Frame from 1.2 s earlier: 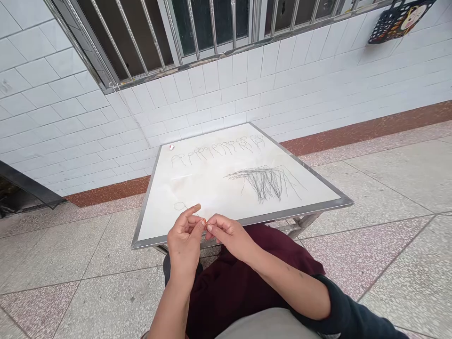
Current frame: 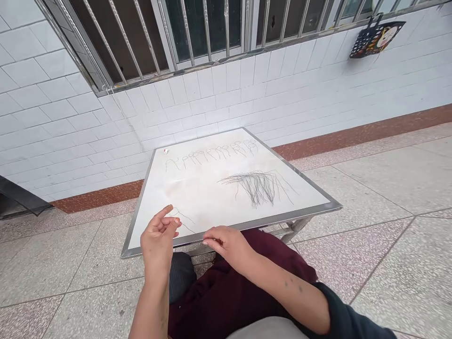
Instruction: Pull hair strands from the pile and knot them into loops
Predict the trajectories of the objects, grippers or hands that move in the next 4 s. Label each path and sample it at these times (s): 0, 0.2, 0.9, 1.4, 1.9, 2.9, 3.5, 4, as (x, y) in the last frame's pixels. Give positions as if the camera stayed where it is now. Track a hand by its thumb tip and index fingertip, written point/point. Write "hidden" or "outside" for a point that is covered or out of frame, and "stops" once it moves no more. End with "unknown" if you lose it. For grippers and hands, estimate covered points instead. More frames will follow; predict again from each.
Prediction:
thin gray wire-like strand: (186, 227) (197, 205) (235, 181) hidden hidden hidden hidden hidden
thin gray wire-like strand: (176, 211) (176, 211) (176, 211) (175, 211) (170, 218) (196, 245) (223, 244) (217, 245)
left hand: (180, 216)/(171, 206) (187, 216)/(173, 204) (177, 235)/(174, 230) (169, 238)/(162, 232) (172, 223)/(168, 219) (196, 236)/(193, 224) (206, 248)/(203, 229) (202, 267)/(202, 239)
right hand: (205, 241)/(202, 241) (217, 224)/(215, 228) (240, 192)/(240, 192) (191, 218)/(191, 218) (196, 230)/(193, 232) (205, 229)/(199, 231) (214, 229)/(209, 232) (222, 247)/(215, 253)

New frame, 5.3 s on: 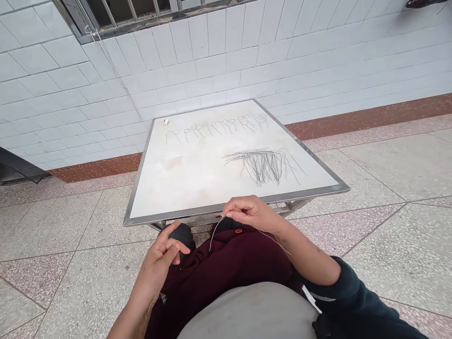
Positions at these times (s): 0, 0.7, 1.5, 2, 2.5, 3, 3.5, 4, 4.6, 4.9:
thin gray wire-like strand: (239, 218) (244, 236) (243, 242) (244, 241) (240, 216) (226, 226) (222, 220) (227, 219) (225, 212) (223, 213)
left hand: (185, 238)/(181, 220) (214, 234)/(206, 208) (208, 241)/(205, 212) (207, 242)/(203, 213) (173, 223)/(168, 206) (208, 222)/(202, 199) (211, 221)/(206, 200) (214, 218)/(208, 199) (214, 219)/(211, 198) (210, 217)/(204, 196)
right hand: (227, 214)/(223, 218) (221, 226)/(217, 229) (219, 227)/(218, 232) (221, 225)/(219, 228) (230, 205)/(229, 207) (222, 217)/(218, 219) (225, 216)/(217, 218) (223, 211)/(219, 214) (225, 208)/(221, 213) (223, 207)/(220, 209)

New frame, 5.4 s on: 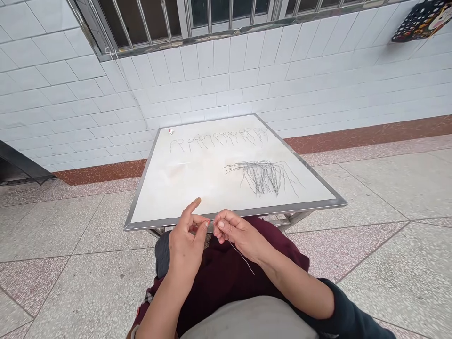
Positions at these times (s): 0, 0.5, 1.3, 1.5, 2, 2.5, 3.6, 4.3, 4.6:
thin gray wire-like strand: (227, 238) (232, 244) (227, 248) (226, 248) (218, 243) (215, 233) (220, 241) (217, 237) (222, 238)
left hand: (207, 222)/(199, 200) (211, 226)/(207, 204) (208, 224)/(208, 206) (205, 225)/(206, 207) (201, 223)/(199, 206) (204, 224)/(201, 204) (204, 225)/(203, 209) (179, 213)/(174, 198) (198, 227)/(190, 210)
right hand: (219, 223)/(217, 226) (218, 229)/(218, 236) (216, 230)/(213, 239) (215, 233)/(211, 240) (213, 234)/(210, 241) (212, 232)/(210, 240) (213, 233)/(206, 239) (223, 237)/(217, 243) (228, 234)/(222, 238)

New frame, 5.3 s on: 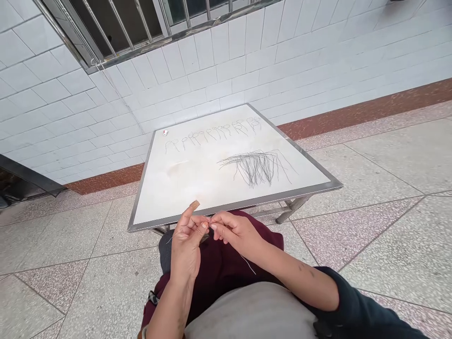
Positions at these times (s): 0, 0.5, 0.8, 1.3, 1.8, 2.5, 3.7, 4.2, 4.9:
thin gray wire-like strand: (220, 232) (221, 209) (220, 198) (212, 191) (212, 190) (212, 194) (209, 199) (209, 201) (208, 206)
left hand: (207, 221)/(197, 204) (200, 199)/(197, 182) (195, 195)/(193, 173) (198, 189)/(198, 175) (205, 189)/(204, 177) (208, 189)/(204, 179) (200, 194)/(197, 185) (203, 196)/(201, 184) (201, 197)/(200, 187)
right hand: (213, 226)/(210, 230) (213, 202)/(211, 208) (214, 194)/(212, 199) (207, 190)/(205, 196) (213, 191)/(212, 197) (221, 193)/(218, 200) (215, 200)/(213, 202) (212, 202)/(208, 206) (212, 208)/(209, 208)

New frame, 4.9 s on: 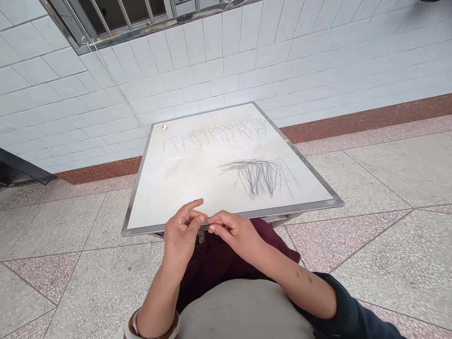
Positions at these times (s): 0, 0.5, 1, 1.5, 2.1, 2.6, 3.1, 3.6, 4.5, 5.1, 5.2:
thin gray wire-like strand: (209, 224) (214, 227) (214, 229) (208, 226) (228, 179) (240, 170) hidden hidden hidden hidden hidden
thin gray wire-like strand: (172, 141) (172, 141) (172, 141) (172, 141) (172, 141) (172, 141) (172, 141) (172, 141) (169, 144) (171, 187) (171, 199)
left hand: (203, 216)/(202, 202) (189, 213)/(187, 202) (192, 216)/(193, 203) (196, 216)/(193, 201) (190, 216)/(187, 208) (198, 225)/(195, 217) (192, 221)/(190, 215) (161, 205)/(157, 200) (171, 210)/(167, 205) (165, 203)/(157, 197) (163, 203)/(154, 196)
right hand: (213, 226)/(210, 226) (222, 231)/(222, 239) (221, 227)/(215, 224) (217, 230)/(216, 236) (237, 196)/(233, 199) (247, 184)/(243, 183) (239, 192)/(230, 188) (203, 191)/(197, 190) (176, 152)/(178, 150) unknown

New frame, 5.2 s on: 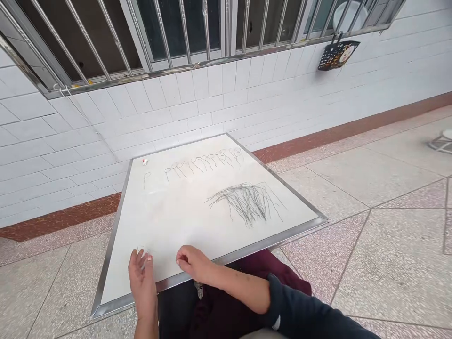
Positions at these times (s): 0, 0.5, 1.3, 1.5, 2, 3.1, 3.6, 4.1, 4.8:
thin gray wire-like strand: (161, 252) (171, 320) outside outside outside outside outside outside outside
left hand: (150, 257)/(138, 249) (154, 283)/(157, 269) (179, 312)/(178, 288) (177, 311)/(175, 284) (179, 317)/(171, 282) (191, 338)/(187, 295) (187, 311)/(180, 274) (199, 303)/(188, 268) (201, 317)/(192, 278)
right hand: (178, 259)/(177, 260) (198, 291)/(202, 293) (191, 309)/(188, 309) (193, 303)/(190, 303) (198, 292)/(195, 294) (207, 284)/(203, 292) (214, 279)/(208, 283) (212, 295)/(200, 301) (212, 296)/(208, 302)

